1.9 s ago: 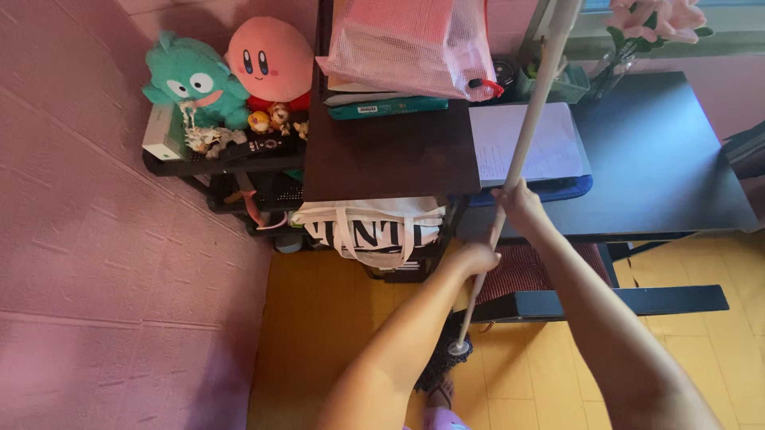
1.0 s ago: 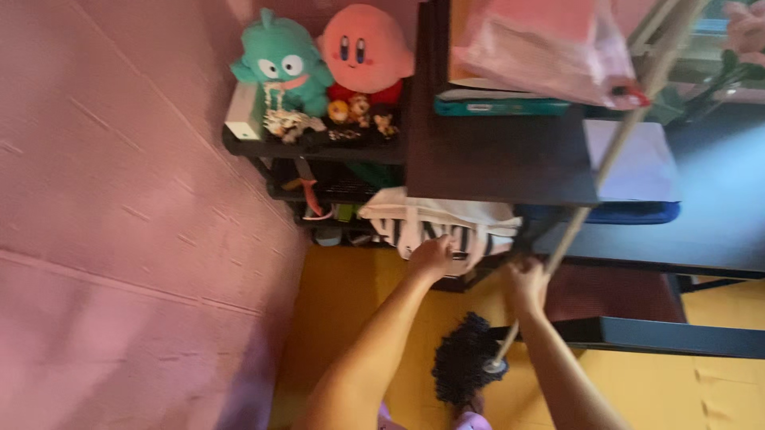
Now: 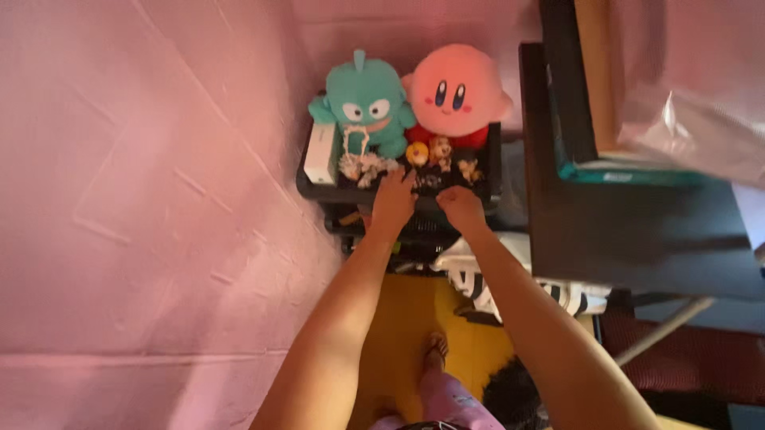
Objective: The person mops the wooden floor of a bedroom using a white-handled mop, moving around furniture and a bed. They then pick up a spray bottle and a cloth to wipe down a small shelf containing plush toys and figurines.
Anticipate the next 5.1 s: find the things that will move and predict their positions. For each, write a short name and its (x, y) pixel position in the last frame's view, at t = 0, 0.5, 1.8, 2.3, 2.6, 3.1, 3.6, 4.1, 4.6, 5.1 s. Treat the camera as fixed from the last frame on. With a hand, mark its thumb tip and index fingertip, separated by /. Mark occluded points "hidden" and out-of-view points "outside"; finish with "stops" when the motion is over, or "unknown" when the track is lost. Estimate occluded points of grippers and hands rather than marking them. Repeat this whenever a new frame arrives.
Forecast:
yellow-haired figurine: (417, 154) (417, 154) (417, 154) (417, 154) (410, 168) (402, 170) (389, 180) (400, 185) hidden hidden
orange-haired figurine: (440, 152) (440, 152) (440, 152) (440, 152) (440, 152) (440, 152) (429, 169) (419, 184) (413, 185) (407, 170)
black-haired figurine: (469, 166) (469, 166) (469, 166) (469, 166) (469, 166) (469, 166) (469, 166) (469, 166) (445, 174) (419, 183)
white figurine with ring: (361, 161) (361, 161) (352, 183) (365, 173) (362, 183) (364, 178) (338, 168) stops
left hand: (413, 197)/(410, 171) (417, 208)/(413, 183) (359, 204)/(354, 199) (365, 187)/(363, 177) (355, 192)/(355, 185) (355, 176)/(356, 155) (381, 191)/(388, 172) (392, 193)/(398, 187) (393, 189)/(403, 174) (414, 165)/(402, 154)
right hand: (439, 196)/(444, 196) (442, 184)/(444, 197) (411, 204)/(409, 188) (395, 208)/(396, 191) (409, 174)/(415, 164) (402, 187)/(407, 159) (404, 193)/(406, 162) (425, 187)/(424, 178) (423, 189)/(428, 164) (415, 191)/(421, 178)

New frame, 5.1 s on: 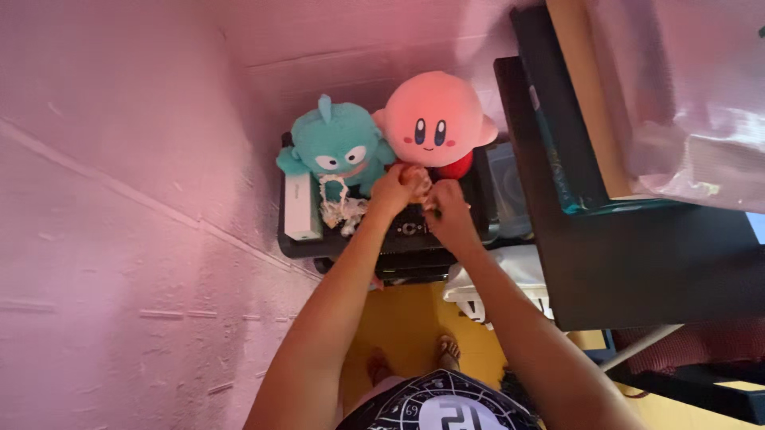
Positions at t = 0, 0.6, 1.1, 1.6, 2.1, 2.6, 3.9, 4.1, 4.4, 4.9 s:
orange-haired figurine: (415, 183) (405, 187) (414, 180) (410, 166) (410, 166) hidden hidden hidden hidden hidden
black-haired figurine: (432, 203) (444, 205) (440, 189) (486, 211) (572, 252) hidden hidden hidden hidden hidden
left hand: (421, 178)/(405, 168) (408, 194)/(397, 168) (403, 178)/(405, 160) (475, 200)/(488, 174) (711, 341)/outside outside outside outside outside outside
right hand: (429, 210)/(432, 196) (440, 206)/(447, 192) (442, 196)/(452, 182) (466, 212)/(471, 192) (670, 346)/(695, 325) outside outside outside outside outside

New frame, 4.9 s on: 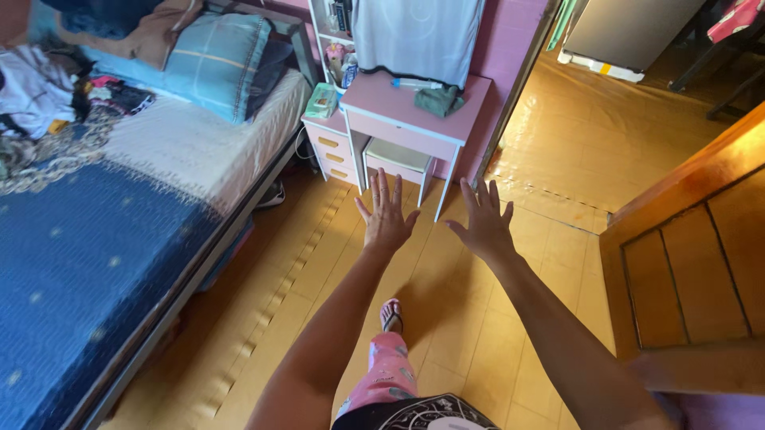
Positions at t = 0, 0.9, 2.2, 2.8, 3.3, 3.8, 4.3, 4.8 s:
slim white spray bottle with blue end: (418, 84) (418, 84) (444, 87) (317, 159) (207, 365) outside outside outside
green cloth: (439, 102) (439, 102) (465, 101) (334, 154) (248, 334) outside outside outside
left hand: (419, 211)/(397, 175) (452, 178)/(451, 152) (433, 159)/(421, 157) (310, 205)/(295, 210) (233, 359)/(199, 380) outside outside outside
right hand: (443, 225)/(465, 179) (476, 180)/(500, 149) (455, 175)/(444, 166) (323, 193)/(306, 184) (234, 352)/(213, 354) outside outside outside

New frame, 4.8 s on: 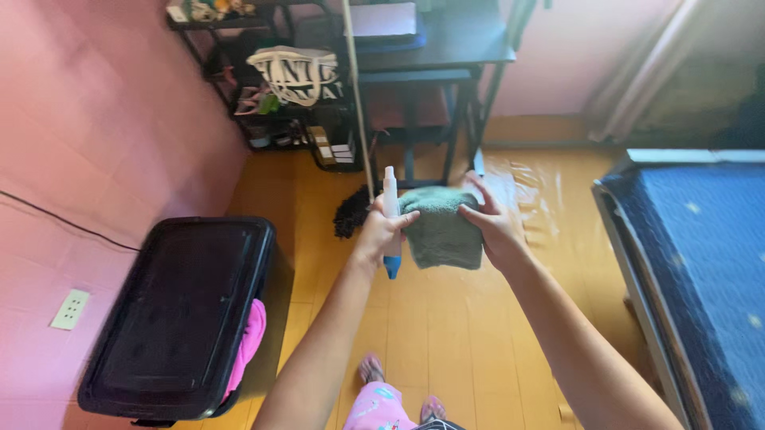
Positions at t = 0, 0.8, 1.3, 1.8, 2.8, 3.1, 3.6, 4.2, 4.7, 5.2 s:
slim white spray bottle with blue end: (392, 223) (263, 100) (254, 76) (234, 40) (211, 23) (211, 31) (204, 28) (213, 29) (212, 26) (212, 14)
green cloth: (442, 227) (314, 122) (275, 68) (226, 39) (201, 46) (214, 48) (216, 52) (213, 42) (204, 52) (220, 34)
left hand: (419, 211)/(406, 193) (286, 123)/(280, 79) (275, 90)/(269, 79) (247, 58)/(231, 49) (203, 60)/(194, 46) (215, 58)/(208, 53) (211, 54)/(215, 61) (218, 58)/(218, 41) (205, 72)/(208, 51) (224, 54)/(223, 33)
right hand: (460, 211)/(463, 179) (328, 121)/(326, 105) (275, 61)/(277, 52) (247, 44)/(240, 46) (216, 31)/(218, 18) (215, 40)/(214, 30) (211, 40)/(211, 30) (226, 38)/(228, 23) (225, 37)/(226, 22) (224, 22)/(232, 15)

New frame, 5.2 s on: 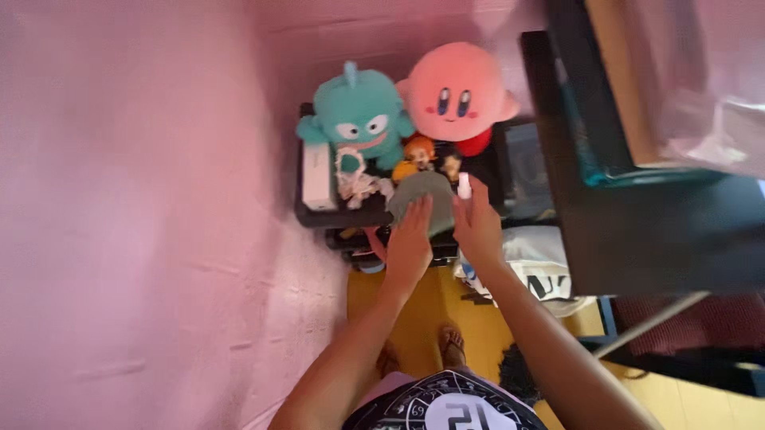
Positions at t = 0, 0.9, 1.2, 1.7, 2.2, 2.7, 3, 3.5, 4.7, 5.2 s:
slim white spray bottle with blue end: (466, 225) (499, 257) (500, 262) (443, 209) (417, 204) (420, 198) (423, 206) (425, 201) (292, 219) (287, 217)
green cloth: (422, 201) (444, 203) (464, 209) (456, 236) (448, 230) (479, 187) (477, 168) (477, 166) (337, 218) (343, 216)
left hand: (421, 234)/(428, 197) (441, 231)/(440, 196) (473, 242)/(479, 208) (447, 225)/(446, 215) (426, 209)/(418, 204) (428, 204)/(421, 201) (429, 211)/(423, 206) (432, 208)/(425, 201) (300, 215)/(286, 206) (296, 214)/(286, 210)
right hand: (454, 198)/(467, 174) (489, 224)/(516, 188) (492, 235)/(511, 220) (466, 204)/(469, 188) (463, 259)/(447, 233) (472, 203)/(482, 174) (472, 163)/(481, 142) (467, 160)/(479, 130) (326, 266)/(311, 238) (343, 240)/(328, 221)

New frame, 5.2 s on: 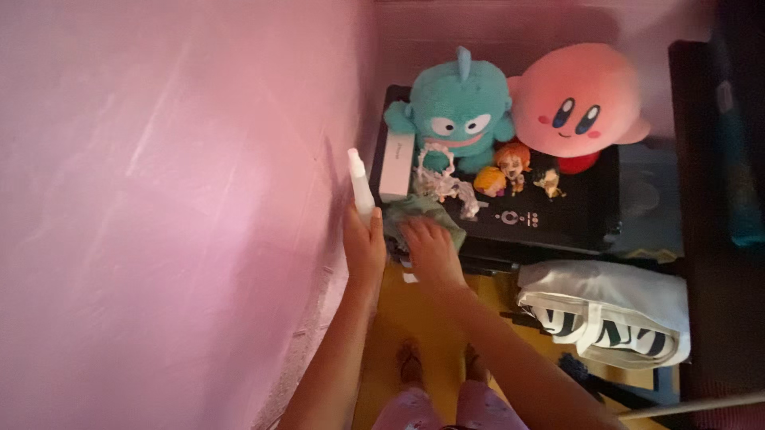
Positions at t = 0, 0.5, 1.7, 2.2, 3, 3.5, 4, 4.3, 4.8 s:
slim white spray bottle with blue end: (366, 209) (376, 221) (374, 222) (358, 242) (401, 225) (462, 247) (482, 252) stops
green cloth: (421, 222) (375, 131) (389, 121) (389, 196) (522, 251) (550, 259) (595, 225) (598, 234) (561, 247)
left hand: (378, 210)/(364, 200) (387, 221)/(370, 205) (382, 222)/(362, 208) (370, 240)/(348, 219) (413, 228)/(398, 215) (472, 254)/(464, 233) (489, 259)/(482, 238) (487, 259)/(481, 239) (493, 256)/(488, 235)
right hand: (413, 248)/(403, 223) (390, 161)/(378, 130) (381, 146)/(380, 131) (372, 231)/(362, 210) (499, 277)/(489, 256) (529, 288)/(519, 270) (578, 218)/(583, 195) (571, 246)/(577, 223) (536, 242)/(544, 231)

